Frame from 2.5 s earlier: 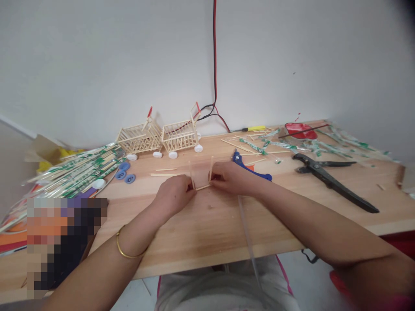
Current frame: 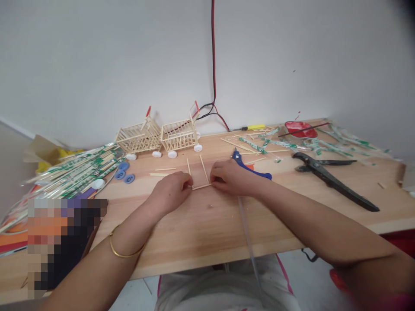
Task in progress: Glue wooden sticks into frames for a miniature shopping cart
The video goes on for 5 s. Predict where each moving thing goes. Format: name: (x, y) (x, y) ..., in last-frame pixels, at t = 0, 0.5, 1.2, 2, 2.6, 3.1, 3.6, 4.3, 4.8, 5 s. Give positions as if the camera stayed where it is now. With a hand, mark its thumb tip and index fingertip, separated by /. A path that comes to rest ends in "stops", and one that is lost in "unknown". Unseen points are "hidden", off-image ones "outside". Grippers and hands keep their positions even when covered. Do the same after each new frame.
left hand: (187, 190)/(190, 190) (191, 188)/(193, 191) (192, 187)/(194, 191) (189, 185)/(190, 186) (187, 186)/(188, 189) (186, 187)/(188, 190) (187, 187)/(193, 182) (187, 173)/(188, 180) (187, 184)/(181, 190) (181, 188)/(182, 187)

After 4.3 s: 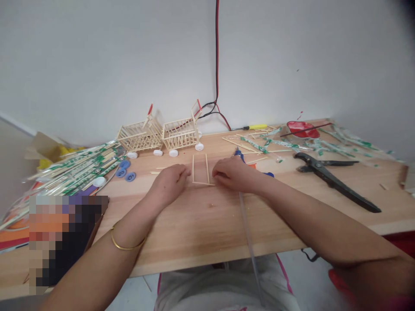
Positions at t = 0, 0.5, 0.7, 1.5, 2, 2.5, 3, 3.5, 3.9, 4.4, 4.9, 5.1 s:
left hand: (188, 172)/(189, 179) (188, 183)/(182, 189) (182, 186)/(183, 186) (166, 155)/(172, 153) (189, 174)/(195, 173) (176, 157)/(174, 172) (170, 163)/(170, 164) (158, 152)/(165, 149) (164, 155)/(166, 162) (166, 149)/(173, 157) (183, 162)/(180, 165) (188, 166)/(186, 170)
right hand: (218, 177)/(216, 180) (213, 188)/(216, 185) (213, 185)/(215, 186) (218, 189)/(221, 192) (219, 177)/(219, 180) (220, 171)/(223, 173) (236, 140)/(245, 147) (227, 151)/(233, 155) (222, 157)/(226, 160) (219, 160)/(223, 163) (218, 160)/(215, 157) (207, 166)/(201, 152)

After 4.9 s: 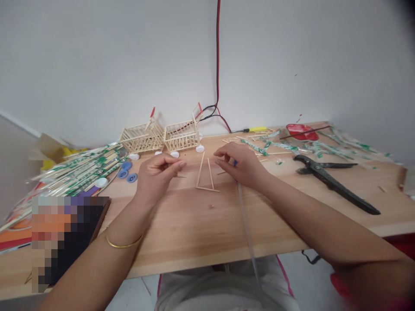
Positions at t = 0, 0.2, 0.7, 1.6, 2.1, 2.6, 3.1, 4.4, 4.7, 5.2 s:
left hand: (184, 163)/(181, 166) (189, 167)/(187, 171) (161, 152)/(167, 169) (201, 182)/(208, 174) (205, 190)/(206, 183) (195, 185)/(198, 180) (192, 183)/(197, 185) (187, 179)/(193, 180) (189, 177)/(192, 177) (190, 177)/(192, 177)
right hand: (218, 162)/(215, 159) (208, 167)/(202, 154) (196, 163)/(199, 167) (213, 160)/(207, 162) (213, 162)/(210, 165) (221, 159)/(218, 163) (234, 170)/(232, 174) (211, 175)/(212, 179) (213, 178)/(213, 181) (213, 179)/(213, 182)

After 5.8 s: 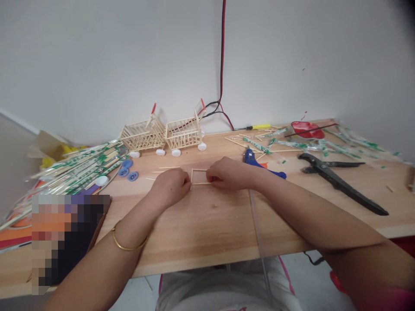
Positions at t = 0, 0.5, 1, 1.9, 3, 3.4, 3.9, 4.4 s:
short wooden stick: hidden hidden hidden hidden hidden hidden (236, 162) (236, 172)
left hand: (187, 183)/(187, 189) (187, 184)/(187, 189) (185, 179)/(185, 188) (198, 176)/(193, 179) (193, 167)/(186, 174) (191, 165)/(180, 177) (196, 169)/(188, 175) (204, 176)/(199, 179)
right hand: (215, 183)/(214, 185) (215, 183)/(214, 186) (217, 169)/(217, 174) (241, 161)/(238, 163) (274, 140)/(269, 143) (258, 148)/(256, 150) (242, 171)/(233, 156) (236, 172)/(234, 161)

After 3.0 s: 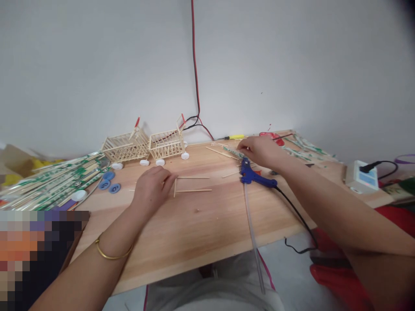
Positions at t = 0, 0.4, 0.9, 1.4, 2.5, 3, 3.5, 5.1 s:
short wooden stick: hidden hidden (214, 169) (214, 178) (194, 176) (170, 159) (152, 167) hidden
left hand: (175, 176)/(170, 183) (174, 174)/(163, 186) (179, 177)/(171, 183) (185, 183)/(181, 186) (186, 179)/(186, 181) (164, 166)/(165, 166) (154, 169)/(151, 171) (152, 184)/(153, 187)
right hand: (244, 148)/(241, 151) (234, 156)/(233, 157) (219, 176)/(211, 163) (214, 178)/(212, 168) (224, 163)/(219, 163) (234, 151)/(230, 149) (228, 156)/(225, 155) (224, 158)/(221, 156)

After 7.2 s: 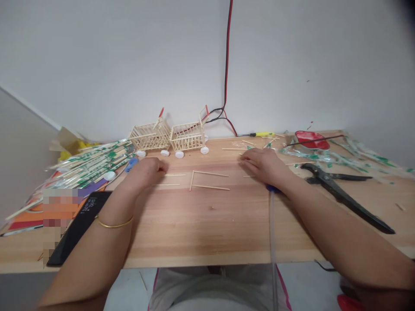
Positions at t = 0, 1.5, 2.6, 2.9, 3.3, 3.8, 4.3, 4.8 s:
short wooden stick: hidden (177, 202) (177, 202) (177, 202) (177, 202) (178, 205) (185, 181) (188, 181)
left hand: (161, 174)/(160, 179) (172, 171)/(174, 175) (171, 180)/(171, 185) (170, 181)/(170, 185) (169, 177)/(168, 182) (180, 197)/(174, 204) (186, 179)/(179, 186) (189, 177)/(183, 183)

